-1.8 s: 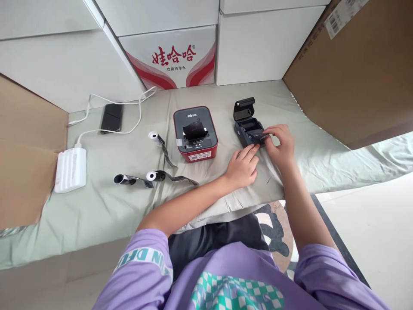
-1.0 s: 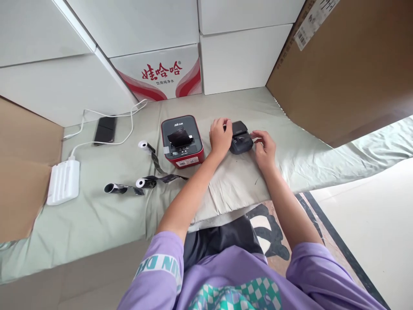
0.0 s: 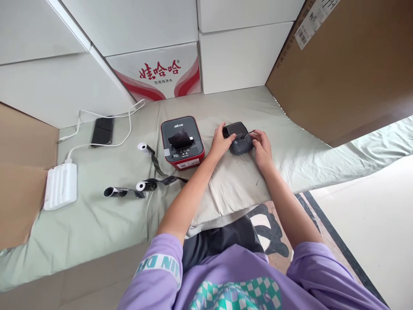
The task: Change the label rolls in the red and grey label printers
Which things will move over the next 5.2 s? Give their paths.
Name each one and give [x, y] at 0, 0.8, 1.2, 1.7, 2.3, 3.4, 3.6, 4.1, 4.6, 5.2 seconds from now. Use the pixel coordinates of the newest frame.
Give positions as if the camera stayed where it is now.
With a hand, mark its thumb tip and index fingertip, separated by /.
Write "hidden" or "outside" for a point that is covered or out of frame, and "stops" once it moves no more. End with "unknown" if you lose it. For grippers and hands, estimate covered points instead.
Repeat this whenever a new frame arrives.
right hand: [252, 141]/[252, 132] [252, 142]/[253, 132] [246, 144]/[251, 133] [236, 150]/[249, 131] [244, 145]/[254, 132] [184, 113]/[185, 108] [176, 110]/[181, 116] [180, 94]/[176, 114] unknown

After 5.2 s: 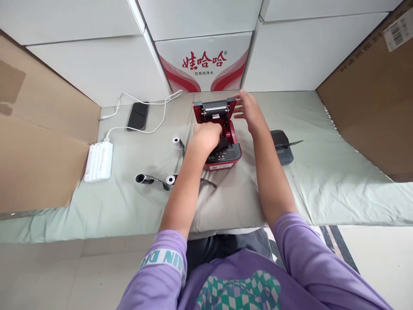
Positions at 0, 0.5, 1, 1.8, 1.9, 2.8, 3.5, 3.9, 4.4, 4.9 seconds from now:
black label roll with white end: [221, 141] [199, 124] [147, 134] [158, 141] stops
black label roll with hollow core: [144, 179] [144, 179] [144, 179] [144, 179] [146, 178] [224, 138] [222, 141] [222, 138] [220, 139] [217, 137]
left hand: [213, 140]/[220, 139] [201, 136]/[207, 130] [152, 142]/[151, 132] [150, 174]/[148, 159] [153, 181]/[152, 170] [220, 142]/[220, 129] [211, 135]/[209, 139] [207, 133]/[205, 137] [212, 137]/[209, 139] [208, 135]/[206, 139]
right hand: [241, 80]/[233, 100] [239, 84]/[234, 100] [234, 89]/[230, 102] [238, 86]/[230, 96] [239, 85]/[230, 96] [270, 57]/[258, 68] [243, 70]/[241, 81] [243, 73]/[238, 79] [239, 75]/[234, 82] [233, 78]/[231, 88]

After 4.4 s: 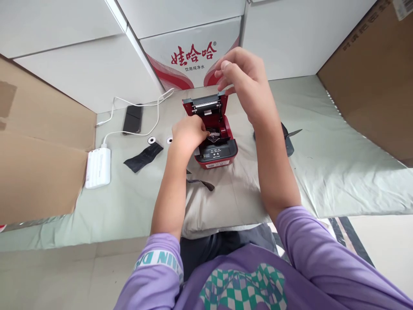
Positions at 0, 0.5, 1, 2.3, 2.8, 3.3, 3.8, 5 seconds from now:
left hand: [206, 135]/[204, 137] [202, 133]/[201, 138] [200, 136]/[202, 141] [208, 126]/[209, 132] [207, 136]/[200, 116] [208, 142]/[202, 119] [213, 117]/[216, 110] [265, 168]/[270, 161]
right hand: [223, 65]/[219, 74] [217, 69]/[216, 81] [210, 75]/[210, 84] [217, 98]/[221, 109] [213, 127]/[211, 112] [215, 125]/[222, 113] [291, 88]/[294, 82] [316, 129]/[293, 130]

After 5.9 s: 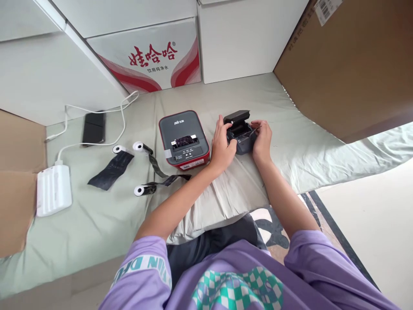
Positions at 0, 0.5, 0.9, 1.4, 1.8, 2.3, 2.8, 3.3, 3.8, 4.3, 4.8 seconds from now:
black label roll with white end: [241, 131] [241, 131] [248, 128] [244, 126] [252, 98] [87, 177] [115, 181] stops
black label roll with white end: [144, 189] [144, 189] [144, 189] [144, 189] [144, 189] [144, 189] [144, 189] [154, 188] [244, 135] [237, 122] [236, 124]
left hand: [230, 140]/[232, 119] [231, 140]/[231, 118] [234, 130]/[242, 126] [233, 130]/[234, 123] [244, 111]/[241, 101] [95, 178]/[91, 167] [129, 189]/[130, 170] [148, 186]/[154, 183] [245, 142]/[244, 134] [234, 120]/[230, 118] [229, 118]/[229, 121]

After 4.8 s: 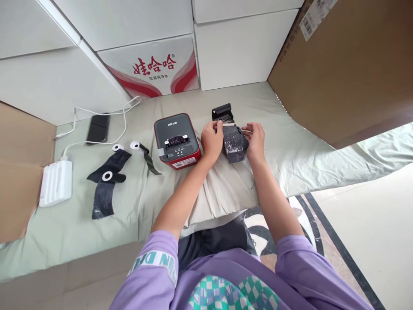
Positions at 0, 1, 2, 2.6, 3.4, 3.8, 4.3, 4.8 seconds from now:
grey label printer: [230, 132] [233, 135] [234, 138] [214, 141] stops
black label roll with hollow core: [176, 140] [176, 140] [176, 140] [176, 140] [176, 140] [180, 137] [98, 170] [111, 183]
black label roll with white end: [225, 127] [236, 142] stops
left hand: [221, 122]/[222, 125] [223, 121]/[220, 110] [228, 129]/[224, 120] [158, 160]/[165, 152] [150, 150]/[162, 143] [174, 138]/[185, 136] [122, 169]/[120, 157] [123, 174]/[120, 160]
right hand: [253, 121]/[247, 126] [252, 124]/[247, 126] [250, 124]/[247, 128] [214, 147]/[209, 151] stops

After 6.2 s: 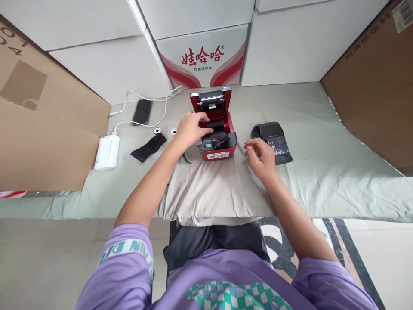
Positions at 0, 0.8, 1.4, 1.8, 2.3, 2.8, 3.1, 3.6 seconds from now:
black label roll with white end: [215, 127] [214, 138] [212, 126] stops
left hand: [210, 131]/[209, 124] [220, 142]/[221, 136] [206, 129]/[205, 113] [203, 133]/[196, 112] [221, 156]/[224, 143] [253, 166]/[261, 158] [252, 164]/[256, 160] [252, 160]/[259, 157]
right hand: [248, 148]/[244, 147] [244, 102]/[241, 95] [223, 122]/[222, 110] [226, 126]/[223, 111] [276, 102]/[267, 98] [296, 115]/[283, 115] stops

